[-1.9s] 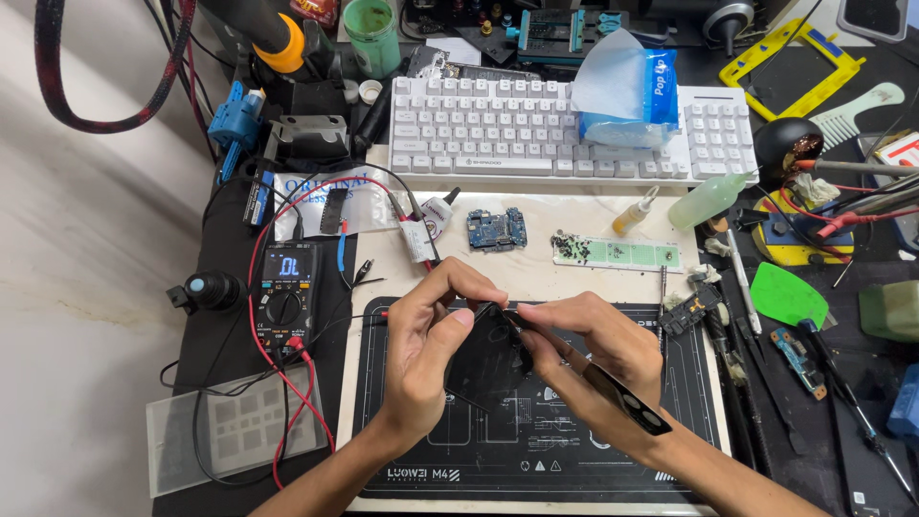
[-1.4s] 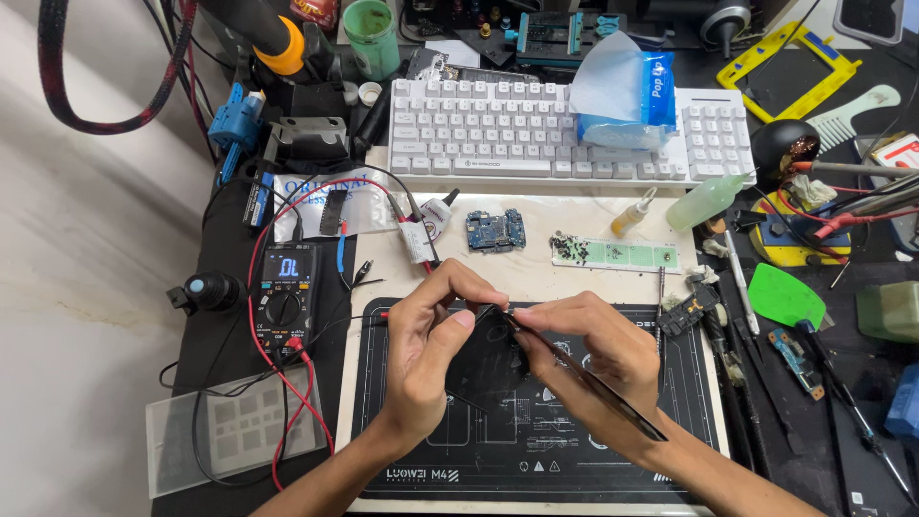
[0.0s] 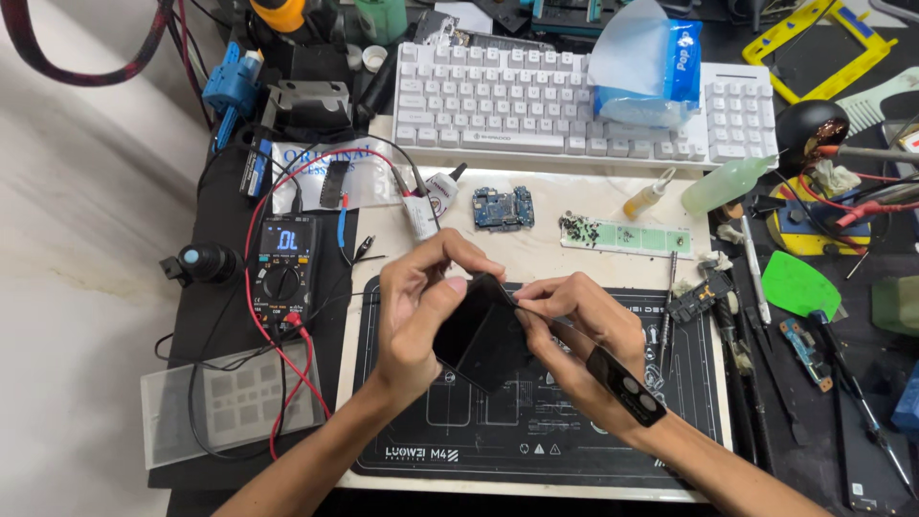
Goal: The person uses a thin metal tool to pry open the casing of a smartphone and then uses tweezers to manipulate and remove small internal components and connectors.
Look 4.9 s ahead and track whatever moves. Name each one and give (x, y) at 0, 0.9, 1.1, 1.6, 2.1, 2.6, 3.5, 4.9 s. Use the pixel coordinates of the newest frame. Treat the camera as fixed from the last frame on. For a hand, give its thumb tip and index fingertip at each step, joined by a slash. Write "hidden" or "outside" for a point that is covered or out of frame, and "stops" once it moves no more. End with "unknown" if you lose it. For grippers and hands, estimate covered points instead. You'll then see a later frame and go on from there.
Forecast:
thin metal pry tool with black handle: (593, 362) (632, 350) (642, 347) (601, 341) (600, 348) (595, 360) (597, 348) (606, 306)
right hand: (524, 317)/(527, 308) (564, 351)/(566, 330) (560, 317)/(560, 298) (523, 313)/(528, 294) (522, 316)/(526, 298) (516, 316)/(522, 298) (524, 320)/(528, 306) (533, 297)/(531, 276)

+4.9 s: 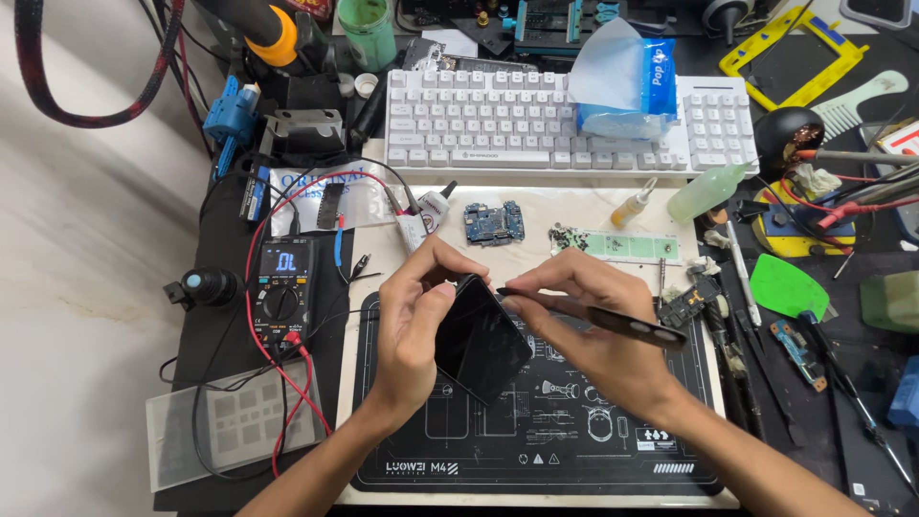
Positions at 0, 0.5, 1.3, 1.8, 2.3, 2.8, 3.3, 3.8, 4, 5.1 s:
black smartphone: (481, 339) (481, 344) (479, 347) (472, 344) (466, 339) (466, 334) (463, 338) (448, 330) (458, 336) (461, 337)
thin metal pry tool with black handle: (592, 316) (586, 320) (576, 350) (579, 346) (588, 361) (589, 365) (594, 327) (608, 311) (615, 308) (559, 321)
left hand: (446, 288)/(479, 281) (450, 293)/(481, 287) (455, 298)/(481, 289) (448, 294)/(476, 287) (438, 290)/(466, 283) (425, 284)/(454, 276) (421, 292)/(453, 282) (405, 291)/(439, 275) (418, 299)/(453, 283) (423, 305)/(459, 288)
right hand: (521, 309)/(518, 288) (514, 309)/(513, 290) (504, 315)/(506, 290) (511, 324)/(511, 304) (530, 347)/(531, 335) (535, 355)/(538, 351) (542, 353)/(542, 350) (558, 318)/(537, 318) (569, 307)/(536, 316) (579, 315)/(550, 260)

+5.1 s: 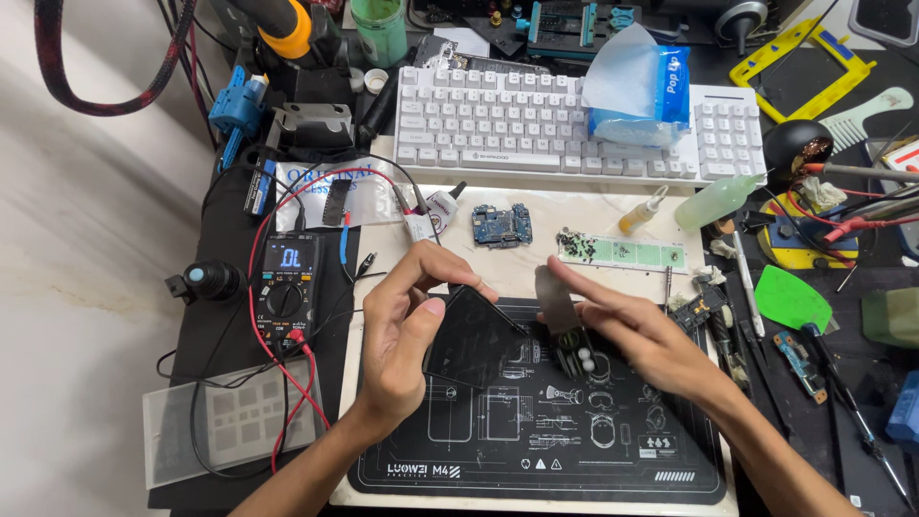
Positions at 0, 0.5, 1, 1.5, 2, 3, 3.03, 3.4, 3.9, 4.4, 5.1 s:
black smartphone: (472, 337) (478, 338) (483, 340) (483, 342) (483, 340) (483, 340) (483, 340) (480, 337) (459, 322) stops
thin metal pry tool with black handle: (566, 325) (590, 335) (611, 326) (601, 341) (603, 335) (601, 344) (604, 344) (604, 335) (592, 402) (581, 398) (584, 364)
left hand: (437, 303)/(471, 287) (439, 305)/(474, 288) (446, 308)/(479, 293) (447, 312)/(481, 293) (448, 312)/(483, 293) (450, 313)/(484, 293) (450, 313)/(484, 293) (446, 304)/(480, 288) (412, 276)/(448, 261) (403, 271)/(442, 257) (411, 285)/(460, 260)
right hand: (586, 319)/(558, 264) (580, 302)/(575, 300) (609, 282)/(600, 300) (600, 285)/(586, 294) (590, 293)/(580, 298) (583, 287)/(579, 299) (587, 285)/(582, 298) (595, 284)/(587, 302) (559, 330)/(549, 299) (549, 385)/(571, 334) (592, 322)/(570, 315)

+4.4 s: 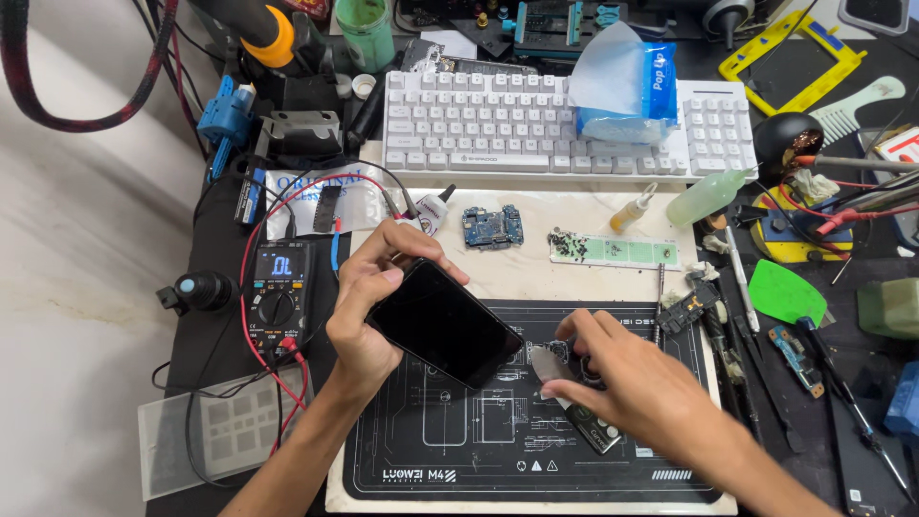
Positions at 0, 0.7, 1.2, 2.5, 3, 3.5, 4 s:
black smartphone: (444, 325) (450, 326) (459, 338) (476, 350) (467, 345) (456, 335) (460, 336)
thin metal pry tool with black handle: (574, 399) (576, 364) (607, 308) (586, 372) (575, 363) (581, 364) (593, 358)
left hand: (389, 278)/(429, 262) (396, 291)/(446, 265) (413, 307)/(456, 276) (444, 311)/(487, 288) (434, 303)/(476, 284) (413, 288)/(454, 270) (408, 289)/(447, 268)
right hand: (542, 386)/(563, 335) (583, 322)/(561, 315) (564, 342)/(564, 331) (531, 345)/(535, 327) (515, 337)/(526, 323) (528, 348)/(537, 342) (537, 360)/(549, 357)

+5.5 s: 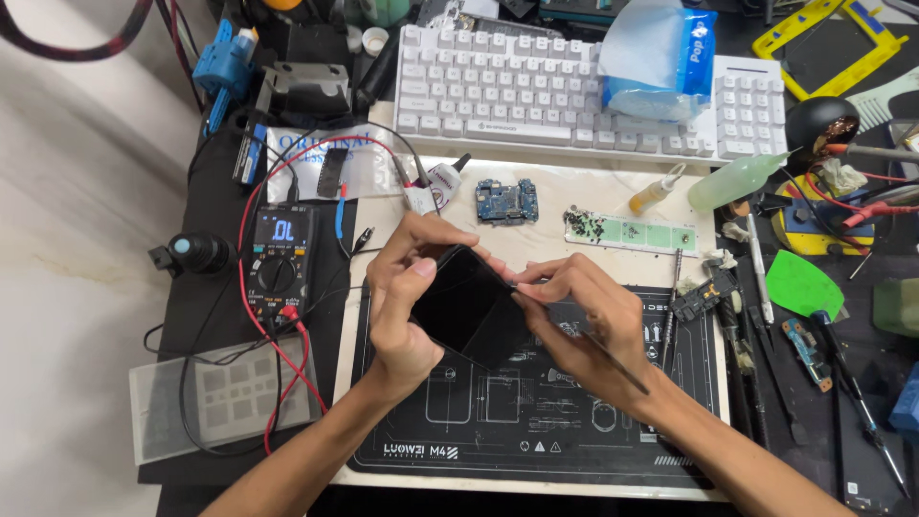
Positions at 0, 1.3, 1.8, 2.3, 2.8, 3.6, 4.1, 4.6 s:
thin metal pry tool with black handle: (587, 340) (647, 332) (594, 336) (576, 346) (584, 341) (604, 341) (641, 329) (593, 322)
right hand: (521, 298)/(533, 294) (573, 331)/(581, 331) (528, 313)/(531, 298) (518, 302)/(524, 291) (526, 309)/(539, 304) (548, 333)/(557, 328) (573, 313)/(571, 303) (528, 299)/(530, 288)

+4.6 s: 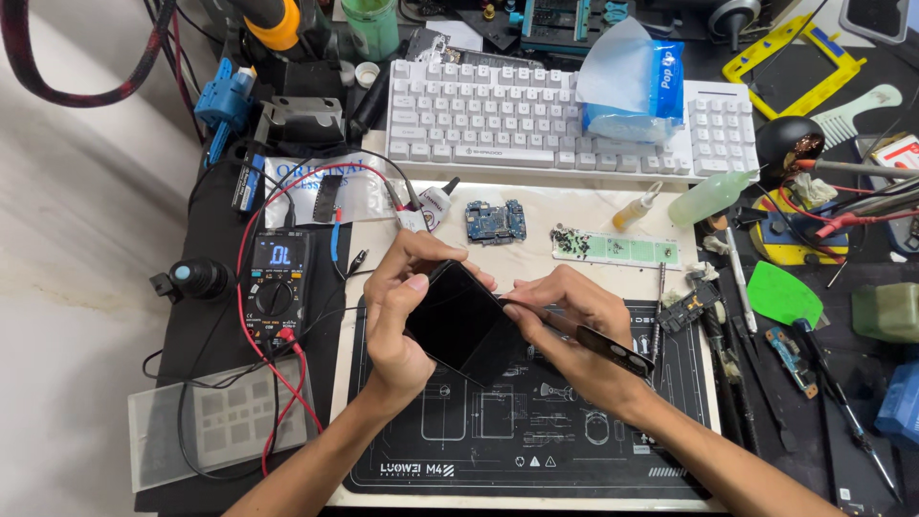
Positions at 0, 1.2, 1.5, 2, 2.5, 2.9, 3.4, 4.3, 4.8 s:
black smartphone: (464, 323) (481, 333) (485, 336) (491, 338) (492, 335) (483, 321) (546, 270) (482, 332) (481, 336)
thin metal pry tool with black handle: (577, 333) (615, 310) (617, 319) (623, 334) (632, 296) (565, 302) (624, 262) (602, 305) (587, 322)
left hand: (418, 286)/(459, 261) (522, 318)/(516, 313) (519, 311)/(516, 303) (524, 313)/(516, 313) (500, 294)/(505, 300) (466, 285)/(470, 298) (466, 280)/(427, 294) (425, 277)/(486, 279) (431, 286)/(488, 283)
right hand: (515, 313)/(516, 303) (540, 316)/(538, 312) (540, 322)/(535, 310) (547, 326)/(542, 311) (569, 290)/(570, 295) (514, 339)/(514, 337) (573, 274)/(566, 277) (535, 302)/(528, 288) (521, 314)/(520, 299)

